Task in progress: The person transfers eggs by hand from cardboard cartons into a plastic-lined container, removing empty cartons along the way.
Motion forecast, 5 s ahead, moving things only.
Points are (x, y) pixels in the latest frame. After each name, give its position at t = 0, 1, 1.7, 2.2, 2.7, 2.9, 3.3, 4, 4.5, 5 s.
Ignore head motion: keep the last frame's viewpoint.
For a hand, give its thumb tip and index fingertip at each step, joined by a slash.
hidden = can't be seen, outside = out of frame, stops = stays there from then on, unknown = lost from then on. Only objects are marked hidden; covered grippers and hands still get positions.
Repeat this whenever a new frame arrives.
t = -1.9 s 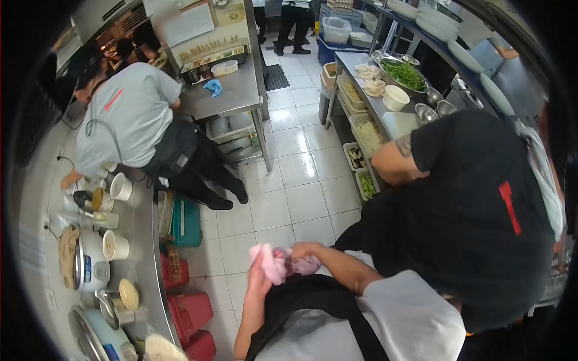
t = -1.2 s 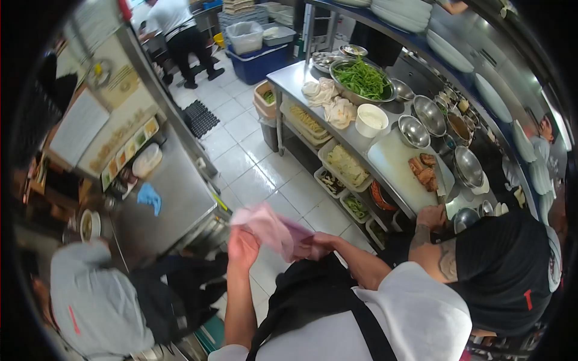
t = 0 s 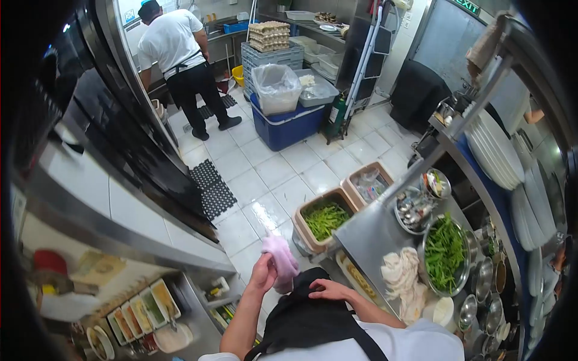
pink towel: (281, 262) (174, 110) (215, 72) (226, 44) stops
left hand: (269, 252)/(279, 247) (159, 88)/(157, 88) (214, 89)/(211, 87) (213, 105)/(211, 111) (221, 90)/(219, 93) (230, 75)/(229, 77) (251, 33)/(252, 29) (252, 27)/(256, 23) (252, 25)/(252, 20) (243, 18)/(245, 16)
right hand: (310, 297)/(310, 287) (213, 111)/(210, 111) (225, 67)/(218, 67) (267, 108)/(268, 112) (255, 66)/(258, 68) (257, 38)/(259, 36) (256, 29)/(259, 26) (263, 24)/(265, 25) (255, 30)/(259, 28) (266, 22)/(269, 22)

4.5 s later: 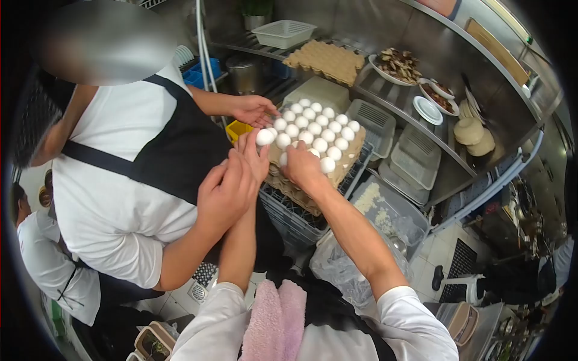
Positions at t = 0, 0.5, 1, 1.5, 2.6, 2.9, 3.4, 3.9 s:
handful of white eggs: (298, 157) (354, 170) (341, 161) (356, 290) hidden hidden hidden hidden
handful of white eggs: (265, 137) (266, 146) (275, 147) (324, 263) hidden hidden hidden hidden
handful of white eggs: hidden hidden hidden hidden (334, 148) (329, 151) (300, 142) (352, 156)
handful of white eggs: hidden hidden hidden hidden hidden (272, 134) (251, 101) (282, 138)
left hand: (263, 148)/(260, 130) (234, 153)/(242, 143) (268, 148)/(278, 143) (325, 261)/(326, 253) (304, 159)/(304, 149) (269, 144)/(281, 129) (242, 101)/(249, 96) (275, 142)/(289, 129)
right hand: (286, 168)/(291, 153) (347, 160)/(346, 151) (325, 173)/(339, 160) (354, 288)/(358, 288) (327, 166)/(331, 150) (332, 151)/(330, 146) (297, 151)/(308, 141) (353, 146)/(354, 137)

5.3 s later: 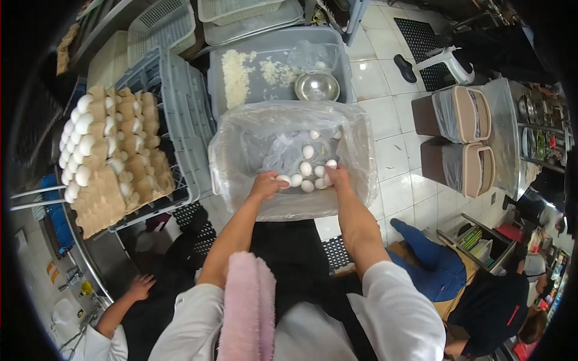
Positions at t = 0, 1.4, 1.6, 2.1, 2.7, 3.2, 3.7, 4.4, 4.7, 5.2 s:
handful of white eggs: hidden (41, 210) (54, 199) (43, 212) (58, 178) (60, 177) (58, 178) (58, 181) (62, 176) (88, 239)
handful of white eggs: hidden (67, 200) (67, 196) (49, 208) (73, 149) (219, 174) (236, 199) (237, 199) (227, 195) (280, 171)
left hand: (289, 184)/(279, 176) (39, 213)/(38, 199) (58, 199)/(55, 185) (42, 212)/(37, 191) (65, 187)/(59, 173) (68, 189)/(62, 169) (66, 189)/(61, 169) (66, 190)/(59, 172) (68, 186)/(61, 167) (98, 251)/(81, 223)
right hand: (325, 165)/(337, 165) (68, 206)/(64, 189) (70, 198)/(67, 181) (38, 199)/(35, 180) (77, 166)/(72, 135) (203, 178)/(217, 158) (224, 200)/(233, 184) (224, 201)/(236, 184) (215, 198)/(226, 181) (274, 177)/(287, 165)

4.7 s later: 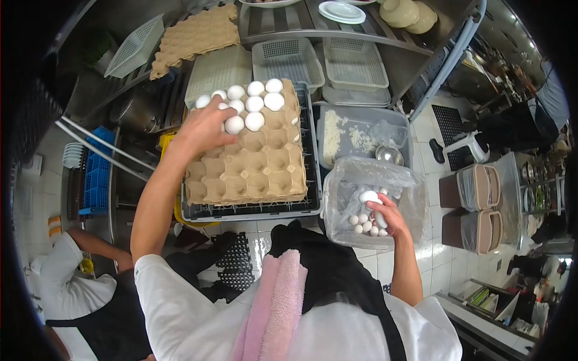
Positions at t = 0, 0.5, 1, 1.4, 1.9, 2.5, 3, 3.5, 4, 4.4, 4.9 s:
handful of white eggs: (229, 122) (324, 180) (352, 204) hidden hidden hidden hidden hidden hidden hidden hidden
handful of white eggs: hidden hidden hidden hidden (258, 112) (272, 97) (251, 97) (279, 97) (371, 215) hidden hidden
handful of white eggs: hidden hidden hidden hidden (197, 115) (187, 115) (192, 104) (226, 114) (277, 124) (362, 219) (344, 211)
left hand: (231, 136)/(233, 113) (332, 194)/(320, 165) (359, 207)/(350, 200) (372, 226)/(371, 219) (196, 127)/(196, 108) (192, 103)/(197, 99) (192, 102)/(200, 96) (230, 121)/(233, 100) (282, 140)/(277, 111) (370, 219)/(360, 214) (355, 219)/(340, 211)
right hand: (369, 204)/(368, 198) (374, 210)/(379, 205) (370, 213)/(374, 204) (312, 141)/(309, 126) (261, 117)/(257, 109) (277, 104)/(271, 88) (254, 110)/(250, 91) (271, 115)/(282, 90) (366, 218)/(373, 212) (350, 232)/(352, 224) (348, 146)/(343, 135)

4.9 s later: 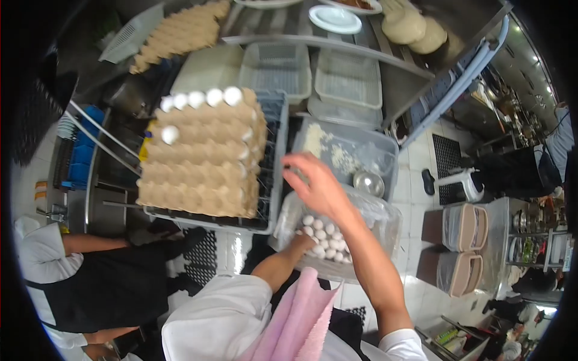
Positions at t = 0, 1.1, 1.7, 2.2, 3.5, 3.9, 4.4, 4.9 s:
cardboard egg tray: (199, 153) (199, 153) (199, 153) (199, 153) (190, 156) (155, 145) (105, 225) (88, 227)
handful of white eggs: hidden (148, 87) (174, 98) (249, 274) hidden hidden hidden hidden
handful of white eggs: hidden (210, 96) (189, 99) (230, 88) hidden hidden hidden hidden
left hand: (314, 244)/(302, 232) (149, 96)/(157, 84) (172, 112)/(178, 93) (245, 291)/(260, 271) (128, 177)/(123, 165) (112, 184)/(113, 170) (108, 259)/(106, 255) (105, 258)/(106, 253)
right hand: (288, 175)/(286, 161) (211, 103)/(209, 90) (188, 112)/(194, 89) (216, 88)/(224, 79) (218, 171)/(240, 144) (168, 157)/(188, 122) (175, 212)/(161, 188) (170, 190)/(169, 173)

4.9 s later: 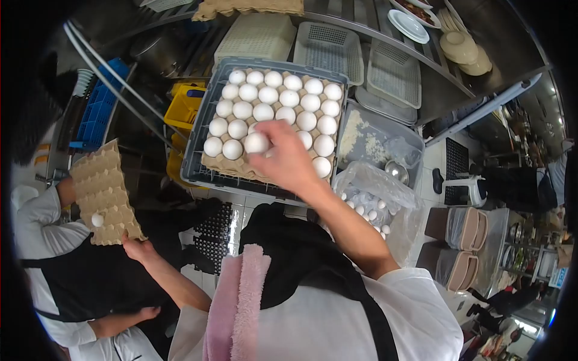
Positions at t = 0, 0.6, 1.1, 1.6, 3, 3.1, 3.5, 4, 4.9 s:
cardboard egg tray: (104, 194) (92, 225) (105, 245) stops
handful of white eggs: (256, 143) (321, 168) (347, 186) (302, 155) hidden hidden hidden hidden hidden
handful of white eggs: hidden hidden (275, 159) (200, 138) (347, 219) (347, 218) hidden hidden hidden
handful of white eggs: hidden hidden hidden hidden hidden hidden (214, 147) (286, 144) (352, 160)
handful of white eggs: hidden hidden hidden hidden hidden hidden (220, 126) (217, 124) (236, 128)
left hand: (124, 230)/(125, 225) (117, 272)/(115, 252) (269, 165)/(279, 144) (195, 132)/(207, 118) (353, 220)/(348, 211) (351, 219)/(346, 208) (288, 231)/(287, 216) (215, 140)/(219, 118) (233, 138)/(241, 117)
right hand: (259, 154)/(261, 135) (321, 183)/(321, 159) (359, 176)/(352, 154) (299, 174)/(302, 155) (382, 242)/(384, 237) (388, 223)/(390, 215) (222, 163)/(215, 148) (294, 139)/(287, 130) (360, 154)/(351, 134)

